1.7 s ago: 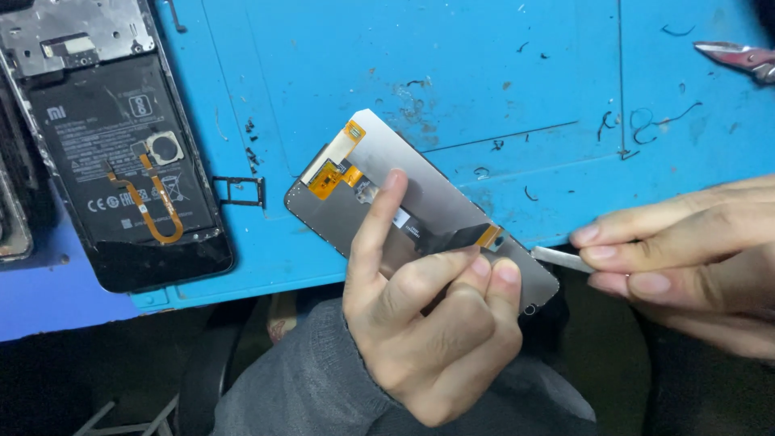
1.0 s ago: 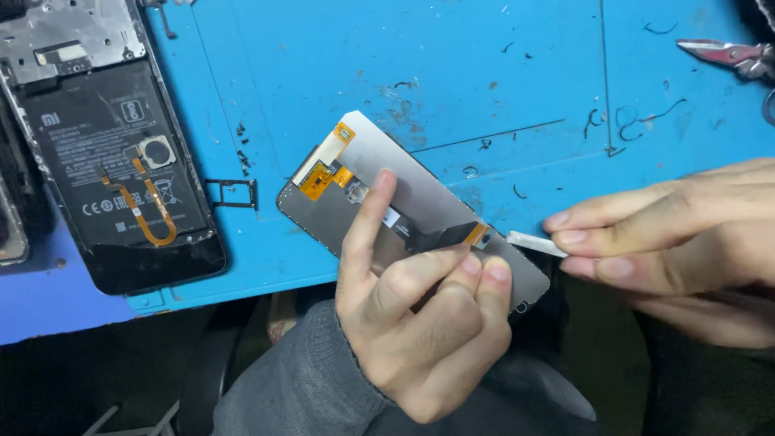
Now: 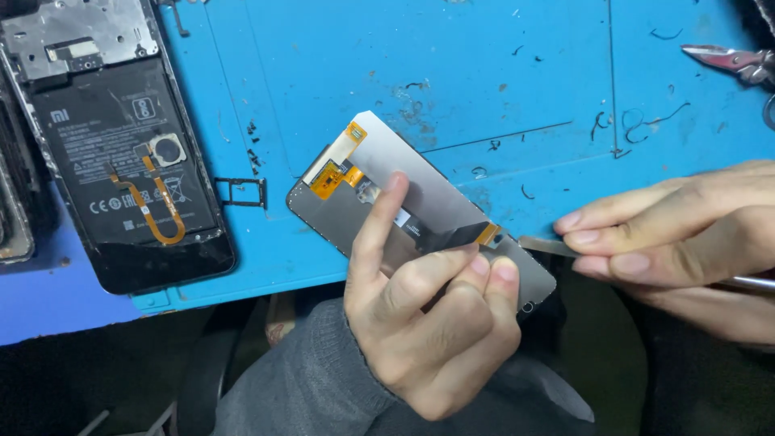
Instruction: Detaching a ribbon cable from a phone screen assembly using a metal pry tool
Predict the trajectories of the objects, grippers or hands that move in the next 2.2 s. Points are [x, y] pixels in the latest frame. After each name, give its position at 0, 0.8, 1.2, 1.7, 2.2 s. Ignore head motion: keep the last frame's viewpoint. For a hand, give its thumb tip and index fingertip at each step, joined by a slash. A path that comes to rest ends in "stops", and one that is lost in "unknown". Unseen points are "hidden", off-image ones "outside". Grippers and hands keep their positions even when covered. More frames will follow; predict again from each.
right hand: [607, 281]/[596, 271] [597, 292]/[584, 261] [604, 295]/[588, 273] [590, 264]/[560, 246] [577, 269]/[552, 241]

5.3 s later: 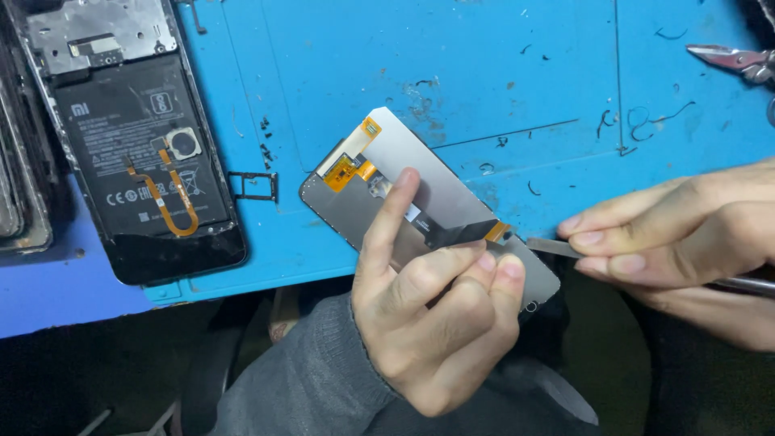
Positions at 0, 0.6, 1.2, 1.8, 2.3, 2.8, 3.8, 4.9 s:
phone screen assembly with ribbon cable: [430, 219] [428, 218] [429, 220] [429, 219] [427, 217] [433, 233] [443, 223] [437, 195]
metal pry tool: [651, 269] [657, 275] [658, 261] [654, 263] [653, 262] [743, 234] [750, 242] [606, 233]
left hand: [506, 265]/[511, 273] [508, 273]/[512, 275] [505, 277]/[512, 273] [502, 272]/[512, 273] [502, 276]/[512, 270] [499, 288]/[517, 303] [562, 341]/[563, 353] [546, 309]/[532, 312]
right hand: [611, 303]/[603, 285] [607, 281]/[587, 263] [573, 261]/[592, 270] [589, 258]/[577, 249] [611, 281]/[600, 263] outside [594, 277]/[586, 280] [590, 246]/[596, 252]

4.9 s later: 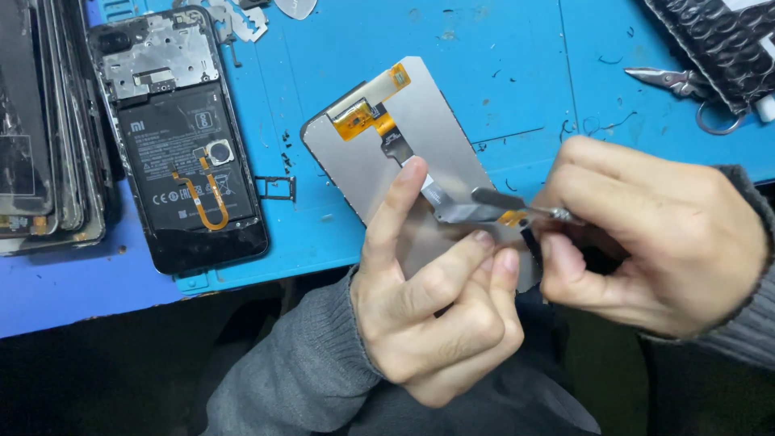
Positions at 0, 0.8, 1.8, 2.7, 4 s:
phone screen assembly with ribbon cable: [421, 188] [479, 175] [404, 84] [395, 53] [396, 53]
metal pry tool: [557, 214] [641, 150] [750, 24] [703, 79] [654, 200]
left hand: [505, 266]/[500, 277] [405, 252]/[358, 233] [498, 104]/[484, 80] [499, 97]/[492, 69] [498, 106]/[506, 77]
right hand: [545, 225]/[552, 231] [566, 198]/[555, 209] [657, 51]/outside [631, 67]/[685, 55] [614, 207]/[573, 160]

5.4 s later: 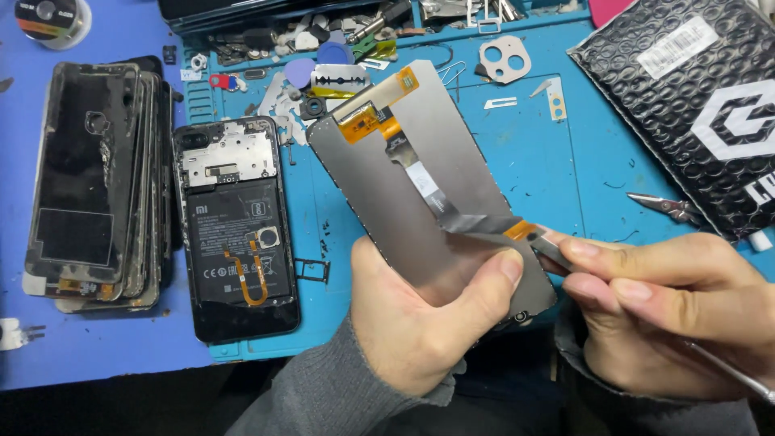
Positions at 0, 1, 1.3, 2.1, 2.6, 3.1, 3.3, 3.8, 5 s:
metal pry tool: [660, 322] [665, 329] [667, 329] [670, 326] [670, 324] [667, 328] [666, 328] [705, 267] [665, 297]
left hand: [511, 254]/[518, 239] [507, 253]/[513, 237] [506, 251]/[510, 251] [513, 260]/[525, 241] [516, 263]/[530, 241] [517, 262]/[526, 242] [510, 257]/[509, 252] [503, 259]/[503, 224] [513, 251]/[517, 242]
right hand: [587, 251]/[589, 247] [611, 304]/[565, 265] [564, 301]/[598, 295] [564, 290]/[592, 292] [574, 268]/[593, 303] [567, 289]/[554, 250] [573, 285]/[593, 307] [650, 256]/[621, 207] [620, 260]/[611, 289]

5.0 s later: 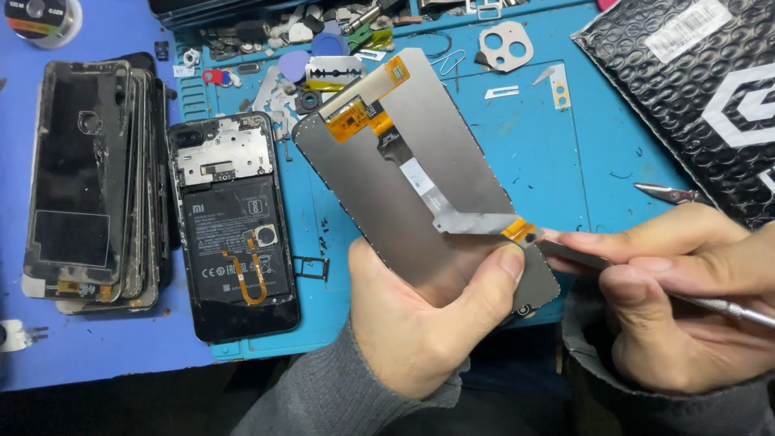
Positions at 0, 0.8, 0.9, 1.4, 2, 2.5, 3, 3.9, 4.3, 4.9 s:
phone screen assembly with ribbon cable: [426, 193] [412, 203] [405, 215] [409, 206] [418, 200] [420, 206] [422, 203] [419, 199] [417, 202] [410, 216]
metal pry tool: [672, 292] [685, 308] [688, 299] [690, 304] [722, 301] [727, 297] [730, 288] [711, 273] [697, 273] [716, 267]
left hand: [512, 248]/[516, 238] [516, 264]/[505, 233] [514, 270]/[501, 252] [516, 258]/[502, 243] [523, 256]/[517, 238] [522, 254]/[510, 235] [524, 254]/[509, 236] [515, 255]/[494, 234] [518, 253]/[502, 244] [505, 267]/[502, 260]
right hand: [624, 254]/[615, 284] [596, 262]/[641, 273] [598, 253]/[651, 275] [576, 233]/[630, 284] [581, 221]/[638, 273] [588, 227]/[650, 268] [594, 230]/[664, 260] [601, 231]/[653, 257] [592, 227]/[638, 250] [603, 224]/[651, 246]

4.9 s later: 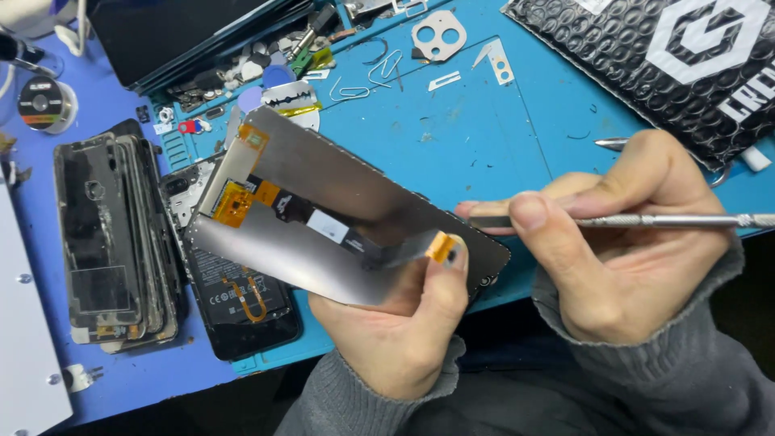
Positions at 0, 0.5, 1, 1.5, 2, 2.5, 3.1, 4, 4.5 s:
phone screen assembly with ribbon cable: [348, 223] [339, 220] [340, 227] [348, 224] [350, 226] [361, 225] [350, 224] [347, 227] [373, 217]
metal pry tool: [627, 220] [632, 223] [623, 227] [622, 221] [614, 228] [620, 234] [622, 236] [626, 235] [652, 141]
left hand: [445, 253]/[441, 248] [442, 243]/[421, 223] [448, 256]/[438, 243] [451, 248]/[431, 224] [454, 257]/[444, 240] [463, 257]/[449, 218] [456, 251]/[440, 232] [451, 260]/[437, 248] [443, 250]/[453, 242]
right hand: [520, 198]/[569, 211] [533, 195]/[586, 217] [517, 198]/[578, 221] [503, 190]/[564, 222] [506, 193]/[568, 226] [512, 192]/[573, 230] [514, 196]/[581, 232] [520, 198]/[584, 218] [566, 158]/[509, 180]

